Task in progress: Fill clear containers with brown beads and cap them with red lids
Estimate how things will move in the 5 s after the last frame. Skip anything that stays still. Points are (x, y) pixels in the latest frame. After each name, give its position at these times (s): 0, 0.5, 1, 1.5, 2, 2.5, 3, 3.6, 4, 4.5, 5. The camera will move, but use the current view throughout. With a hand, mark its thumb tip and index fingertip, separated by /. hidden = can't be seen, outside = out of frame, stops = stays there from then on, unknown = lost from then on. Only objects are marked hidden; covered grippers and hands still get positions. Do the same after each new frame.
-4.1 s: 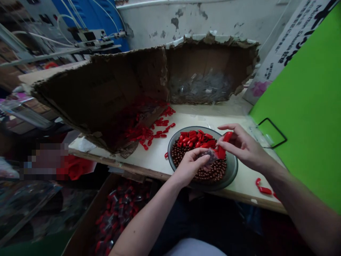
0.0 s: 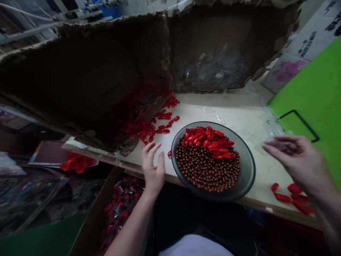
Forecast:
clear plastic container: (273, 142) (235, 150) (200, 157) (209, 153) (213, 152) (218, 158) (224, 161) (224, 160) (198, 150) (210, 151) (217, 161)
red plastic lid: hidden hidden hidden hidden hidden hidden hidden hidden hidden (220, 154) (229, 150)
left hand: (161, 153)/(160, 144) (182, 147)/(187, 138) (182, 147)/(187, 138) (211, 162)/(209, 147) (214, 163)/(211, 145) (219, 169)/(218, 152) (228, 173)/(224, 155) (226, 171)/(224, 153) (199, 151)/(197, 146) (205, 162)/(207, 144) (221, 164)/(220, 154)
right hand: (258, 149)/(266, 140) (206, 165)/(204, 161) (202, 160)/(202, 151) (219, 151)/(210, 140) (211, 178)/(210, 180) (228, 150)/(226, 143) (230, 150)/(220, 147) (239, 148)/(224, 142) (226, 157)/(224, 154) (225, 155)/(224, 156) (246, 143)/(250, 137)

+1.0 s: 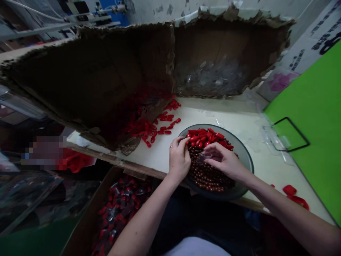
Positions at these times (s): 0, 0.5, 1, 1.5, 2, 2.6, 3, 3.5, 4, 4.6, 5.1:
clear plastic container: (203, 157) (213, 152) (218, 150) (222, 157) (228, 159) (228, 159) (203, 149) (214, 150) (221, 159) (224, 159) (225, 163)
red plastic lid: hidden hidden hidden hidden hidden hidden hidden (221, 155) (233, 149) (239, 157) (235, 164)
left hand: (186, 147)/(191, 138) (215, 160)/(213, 146) (220, 160)/(215, 144) (223, 167)/(222, 151) (232, 171)/(227, 154) (230, 169)/(228, 153) (205, 149)/(201, 145) (210, 160)/(212, 143) (226, 162)/(224, 154) (226, 162)/(225, 153) (227, 165)/(231, 155)
right hand: (205, 160)/(205, 151) (222, 150)/(214, 141) (213, 179)/(212, 180) (232, 148)/(230, 143) (234, 149)/(225, 146) (243, 147)/(228, 141) (227, 158)/(225, 156) (226, 157)/(225, 157) (249, 142)/(252, 138) (244, 152)/(248, 135) (234, 161)/(230, 143)

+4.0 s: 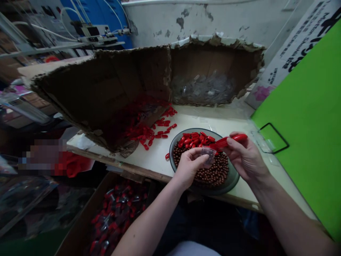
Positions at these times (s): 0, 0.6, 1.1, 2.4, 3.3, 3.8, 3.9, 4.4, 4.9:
clear plastic container: (208, 154) (211, 154) (211, 158) (211, 168) hidden hidden hidden hidden hidden
red plastic lid: (217, 146) (222, 152) (219, 157) (218, 164) hidden hidden hidden hidden hidden
clear plastic container: hidden hidden hidden hidden hidden hidden hidden (246, 146) (217, 164)
left hand: (211, 155)/(211, 150) (211, 155)/(212, 150) (213, 158)/(217, 151) (213, 153)/(209, 165) unknown
right hand: (228, 139)/(232, 136) (225, 147)/(228, 133) (217, 154)/(215, 141) (209, 142)/(194, 145) (239, 129)/(239, 128) (236, 152)/(231, 148) (237, 155)/(233, 150) (242, 149)/(242, 145) (213, 163)/(213, 165)

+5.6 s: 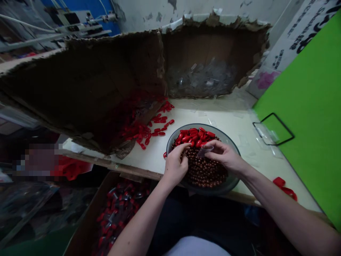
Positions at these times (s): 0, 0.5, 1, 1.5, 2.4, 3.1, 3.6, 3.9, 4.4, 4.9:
clear plastic container: (204, 151) (203, 147) (201, 150) (203, 152) (205, 155) (210, 163) (203, 166) (209, 170) stops
red plastic lid: hidden hidden hidden (222, 135) (215, 150) (219, 163) (211, 165) (216, 166) (219, 164) (218, 169)
left hand: (184, 156)/(192, 144) (206, 157)/(204, 146) (206, 161)/(204, 149) (206, 162)/(204, 149) (206, 159)/(205, 154) (211, 165)/(212, 160) (209, 165)/(210, 164) (211, 167)/(211, 164) (213, 156)/(209, 165) (214, 158)/(209, 168)
right hand: (205, 156)/(204, 150) (212, 149)/(206, 143) (207, 152)/(203, 147) (221, 142)/(216, 133) (216, 146)/(214, 139) (216, 161)/(210, 148) (209, 161)/(206, 150) (205, 131)/(200, 137) (203, 135)/(195, 142) (216, 134)/(201, 139)

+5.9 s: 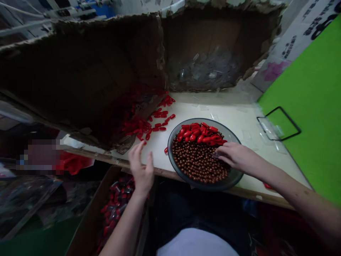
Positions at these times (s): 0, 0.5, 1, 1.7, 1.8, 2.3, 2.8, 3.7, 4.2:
clear plastic container: (216, 154) (198, 153) (203, 150) (200, 152) (198, 151) (196, 147) (203, 147) stops
left hand: (151, 153)/(144, 142) (176, 147)/(181, 137) (192, 150)/(195, 138) (200, 161)/(201, 144) (199, 162)/(199, 143) (200, 159)/(197, 141) (208, 160)/(205, 141) (204, 160)/(202, 142) (207, 161)/(202, 141)
right hand: (218, 156)/(216, 157) (197, 158)/(194, 156) (207, 151)/(205, 144) (214, 155)/(214, 152) (213, 158)/(212, 155) (213, 143)/(212, 141) (214, 149)/(205, 138) (217, 150)/(214, 147) (217, 142)/(217, 142)

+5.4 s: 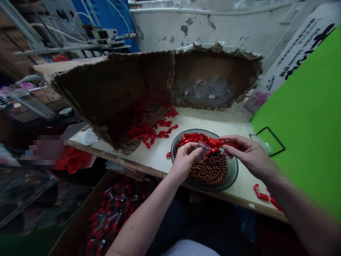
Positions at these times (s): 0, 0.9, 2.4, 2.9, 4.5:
clear plastic container: (203, 150) (203, 151) (215, 168) (215, 168) hidden
red plastic lid: (215, 144) (211, 150) (222, 166) (222, 165) hidden
left hand: (204, 148)/(202, 148) (206, 154)/(206, 149) (216, 155)/(212, 170) (219, 155)/(213, 169) (118, 192)/(114, 197)
right hand: (223, 147)/(218, 140) (214, 149)/(217, 151) (219, 132)/(200, 133) (219, 133)/(199, 133) (234, 154)/(237, 151)

